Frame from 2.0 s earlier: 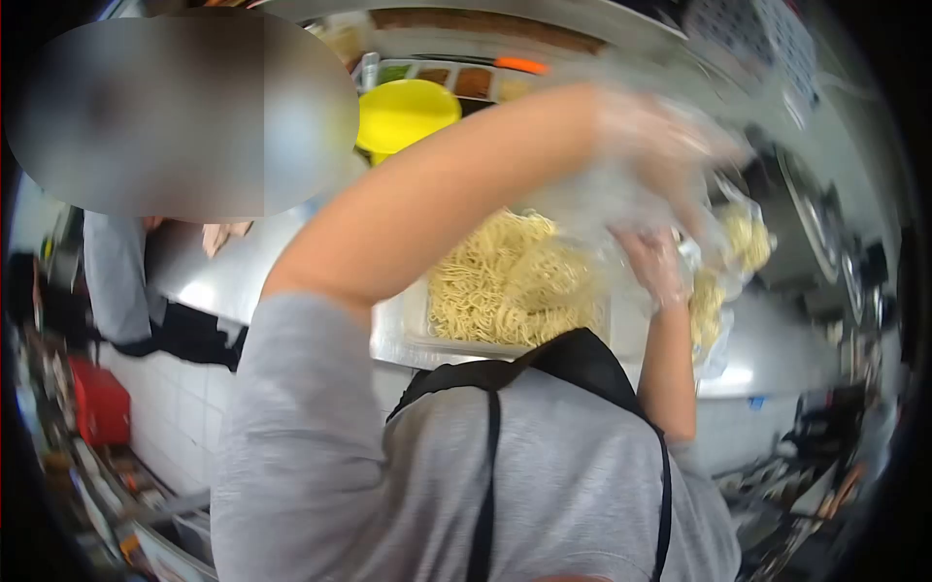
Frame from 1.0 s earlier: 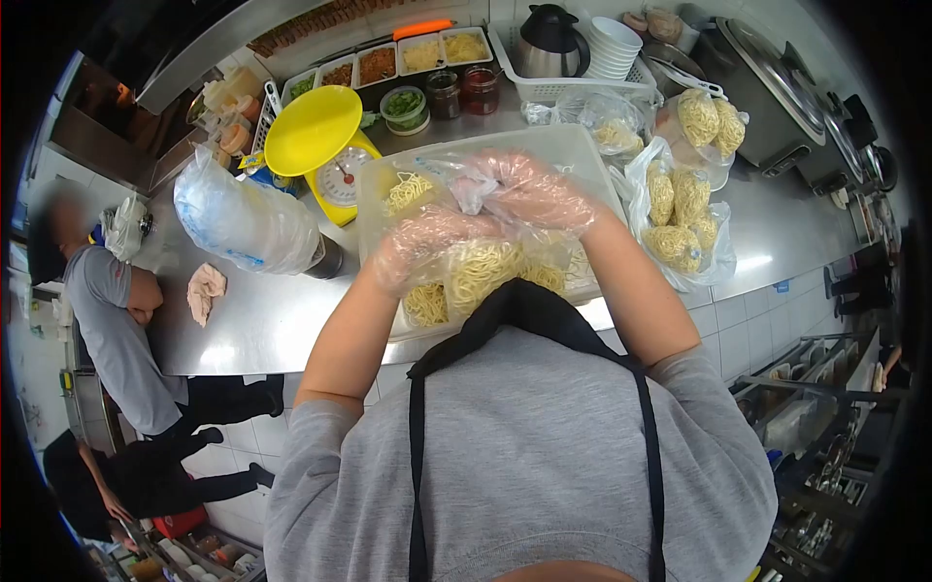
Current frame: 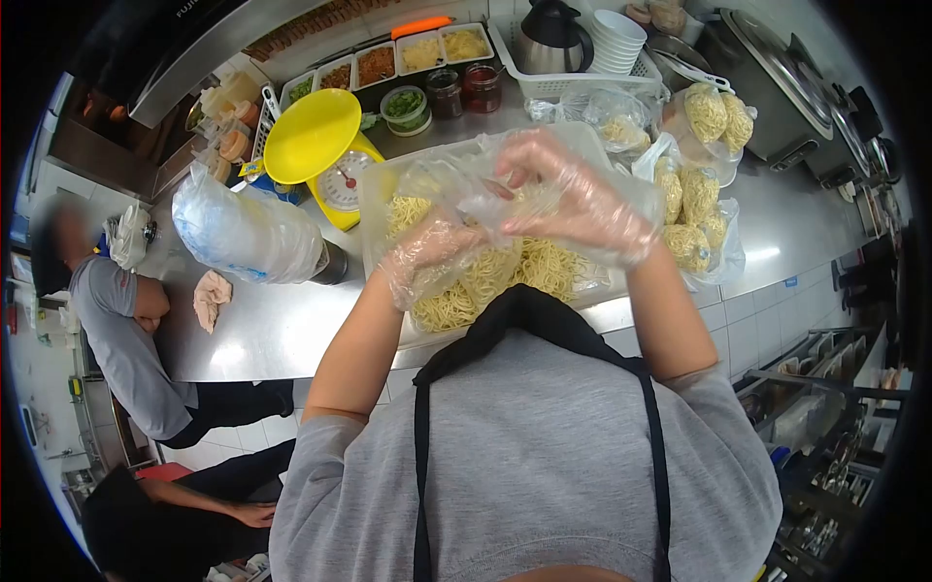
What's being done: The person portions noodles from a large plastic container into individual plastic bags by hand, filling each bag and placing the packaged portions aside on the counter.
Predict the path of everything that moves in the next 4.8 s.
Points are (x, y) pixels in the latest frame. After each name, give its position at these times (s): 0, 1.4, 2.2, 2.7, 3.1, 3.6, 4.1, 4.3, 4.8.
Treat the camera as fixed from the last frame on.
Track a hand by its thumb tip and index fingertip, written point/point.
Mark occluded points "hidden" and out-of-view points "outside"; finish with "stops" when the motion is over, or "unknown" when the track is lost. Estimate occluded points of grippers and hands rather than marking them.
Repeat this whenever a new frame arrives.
clear bag of noodles: (488, 255) (508, 246) (469, 216) (492, 202) (498, 243) (492, 218) (498, 243) (489, 252) (521, 198)
left hand: (502, 231)/(504, 203) (511, 221)/(512, 197) (478, 206)/(486, 177) (463, 163)/(474, 151) (496, 221)/(490, 193) (512, 192)/(513, 163) (473, 202)/(472, 179) (472, 197)/(464, 175) (516, 170)/(508, 120)
right hand: (504, 231)/(499, 179) (498, 146)/(486, 144) (476, 176)/(460, 143) (530, 127)/(496, 130) (498, 213)/(487, 187) (475, 191)/(467, 148) (506, 186)/(480, 179) (478, 227)/(474, 187) (500, 195)/(510, 145)

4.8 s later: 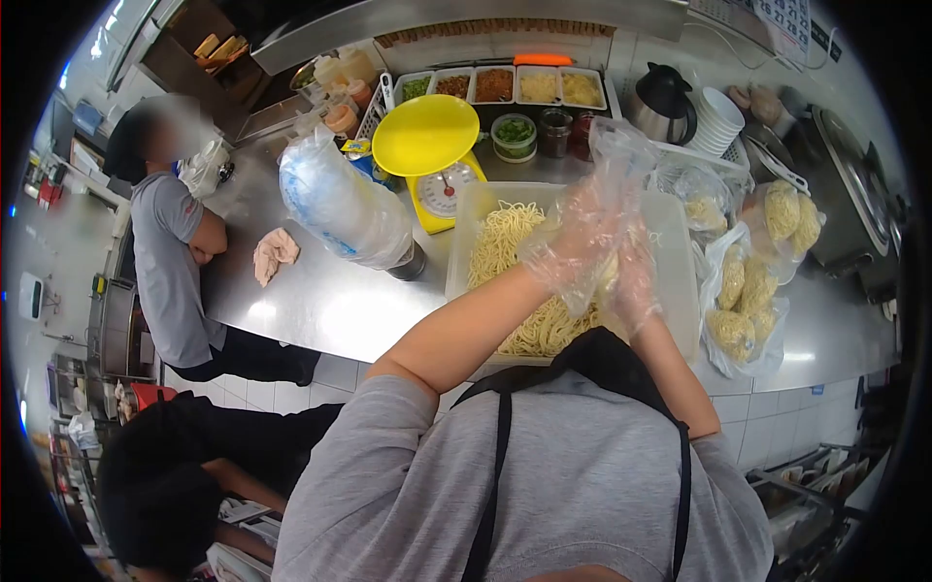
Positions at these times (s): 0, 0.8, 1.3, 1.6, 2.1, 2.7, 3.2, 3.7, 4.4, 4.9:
clear bag of noodles: (612, 255) (672, 237) (608, 342) (610, 200) (571, 271) (579, 290) (578, 292) (573, 286) (574, 294) (570, 288)
left hand: (615, 228)/(620, 181) (604, 239)/(607, 222) (622, 307)/(627, 286) (564, 184)/(566, 196) (565, 246)/(560, 247) (570, 271)/(567, 263) (567, 269)/(569, 261) (557, 248)/(557, 239) (558, 255)/(557, 244) (548, 275)/(556, 263)
right hand: (594, 246)/(613, 203) (720, 186)/(698, 167) (710, 252)/(675, 236) (573, 221)/(559, 217) (589, 258)/(579, 250) (607, 232)/(582, 243) (583, 280)/(576, 262) (566, 259)/(572, 255) (568, 268)/(570, 257) (566, 299)/(572, 265)

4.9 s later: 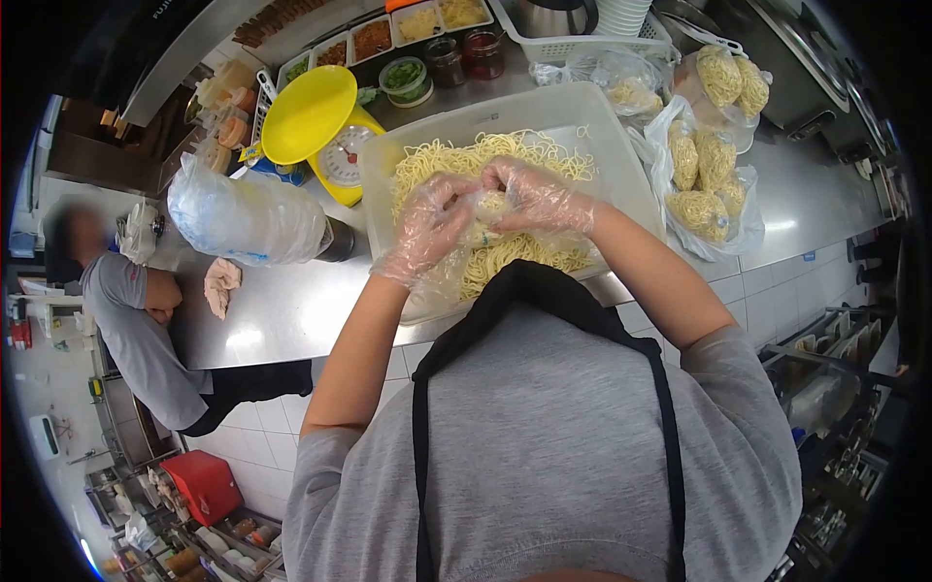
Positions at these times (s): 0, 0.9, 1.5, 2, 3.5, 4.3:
clear bag of noodles: (492, 212) (499, 217) (510, 237) (638, 167) (750, 219) (750, 219)
left hand: (467, 207)/(471, 191) (481, 218)/(484, 205) (434, 180)/(361, 101) (371, 174)/(299, 119) (158, 211)/(90, 245) (53, 149)/(54, 152)
right hand: (496, 226)/(491, 188) (499, 233)/(490, 197) (529, 255)/(514, 218) (663, 185)/(669, 157) (503, 180)/(514, 177) (509, 199)/(519, 193)

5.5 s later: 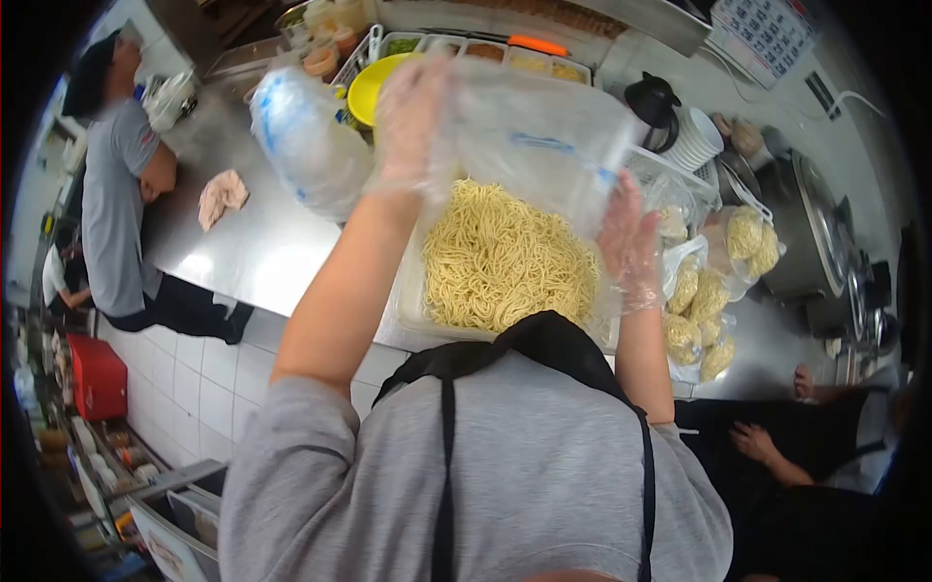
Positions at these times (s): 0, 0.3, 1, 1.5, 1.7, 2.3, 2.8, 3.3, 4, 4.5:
clear plastic bag with blue print: (536, 143) (542, 206) (518, 162) (522, 169) (521, 165) (493, 145) (493, 147) (491, 150) (488, 146) (481, 132)
heap of loose yellow noodles: (502, 262) (502, 262) (502, 262) (533, 266) (563, 240) (518, 264) (559, 253) (520, 267) (569, 235) (519, 260)
left hand: (455, 61)/(460, 69) (469, 134)/(450, 123) (470, 166)/(508, 130) (477, 190)/(498, 148) (475, 192)/(495, 150) (457, 173)/(461, 128) (459, 171)/(461, 128) (460, 172)/(464, 129) (453, 175)/(459, 130) (448, 167)/(444, 123)
right hand: (655, 204)/(617, 171) (573, 212)/(593, 177) (563, 302)/(555, 254) (588, 292)/(580, 239) (633, 275)/(629, 206) (580, 291)/(582, 249) (693, 216)/(693, 179) (568, 277)/(562, 234) (723, 183)/(727, 142) (584, 269)/(568, 237)

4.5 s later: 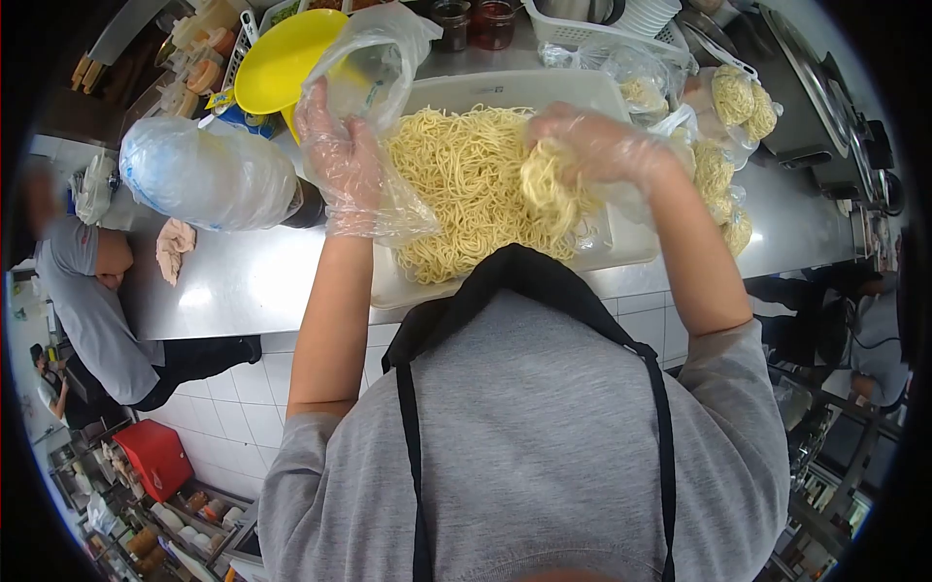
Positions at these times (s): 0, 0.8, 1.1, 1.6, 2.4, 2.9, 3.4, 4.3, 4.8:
clear plastic bag with blue print: (376, 67) (356, 75) (363, 69) (360, 68) (369, 64) (372, 68) stops
heap of loose yellow noodles: (481, 189) (475, 178) (498, 164) (527, 148) (504, 182) (511, 183) (499, 189) (579, 152) (488, 184)
left hand: (353, 121)/(327, 77) (341, 120)/(307, 85) (346, 119)/(315, 80) (347, 120)/(316, 81) (351, 120)/(320, 80) (353, 121)/(325, 80) unknown
right hand: (559, 177)/(528, 145) (471, 204)/(424, 169) (530, 144)/(505, 85) (524, 85)/(517, 23) (576, 169)/(545, 109) (593, 133)/(577, 94) (551, 168)/(536, 119) (666, 57)/outside (571, 193)/(572, 162)

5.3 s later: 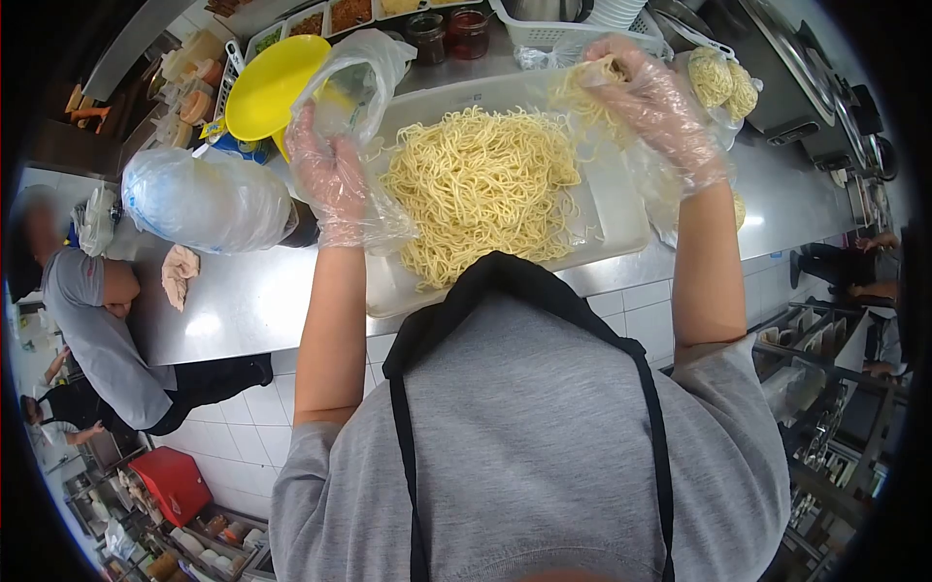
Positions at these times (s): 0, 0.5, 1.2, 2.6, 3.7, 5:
clear plastic bag with blue print: (354, 87) (360, 86) (392, 96) (452, 129) (506, 182) (479, 166)
heap of loose yellow noodles: (478, 192) (479, 192) (476, 192) (507, 222) stops
left hand: (340, 138)/(312, 100) (341, 140)/(317, 101) (362, 138)/(344, 93) (450, 169)/(452, 161) (483, 176)/(503, 147) (510, 195)/(478, 108)
right hand: (580, 94)/(576, 62) (527, 161)/(508, 117) (527, 180)/(499, 137) (441, 127)/(441, 91) (489, 176)/(485, 166) (469, 182)/(466, 144)

